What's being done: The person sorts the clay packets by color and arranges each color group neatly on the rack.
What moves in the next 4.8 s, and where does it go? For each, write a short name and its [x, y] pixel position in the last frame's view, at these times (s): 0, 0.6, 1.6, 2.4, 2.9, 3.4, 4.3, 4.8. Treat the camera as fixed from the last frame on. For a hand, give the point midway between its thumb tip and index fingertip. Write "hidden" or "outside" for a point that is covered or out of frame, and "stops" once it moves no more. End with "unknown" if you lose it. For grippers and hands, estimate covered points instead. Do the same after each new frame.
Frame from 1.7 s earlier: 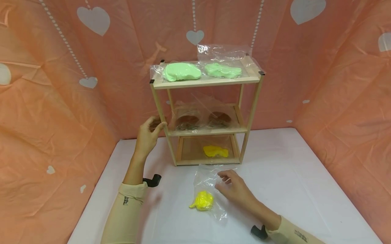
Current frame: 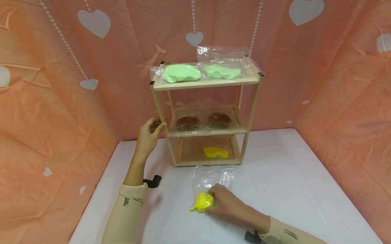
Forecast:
round yellow clay in clear bag: [206, 200] [205, 201] [205, 195] [206, 189] [204, 177] [198, 169] [192, 160] [190, 157]
right hand: [204, 205] [204, 206] [207, 198] [207, 191] [205, 178] [201, 170] [193, 160] [191, 157]

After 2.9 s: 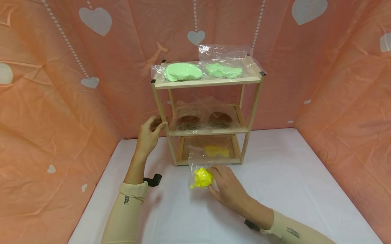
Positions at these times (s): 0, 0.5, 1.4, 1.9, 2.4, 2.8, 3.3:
round yellow clay in clear bag: [204, 176] [199, 168] [193, 159] [191, 156] stops
right hand: [205, 178] [202, 169] [194, 160] [192, 156] stops

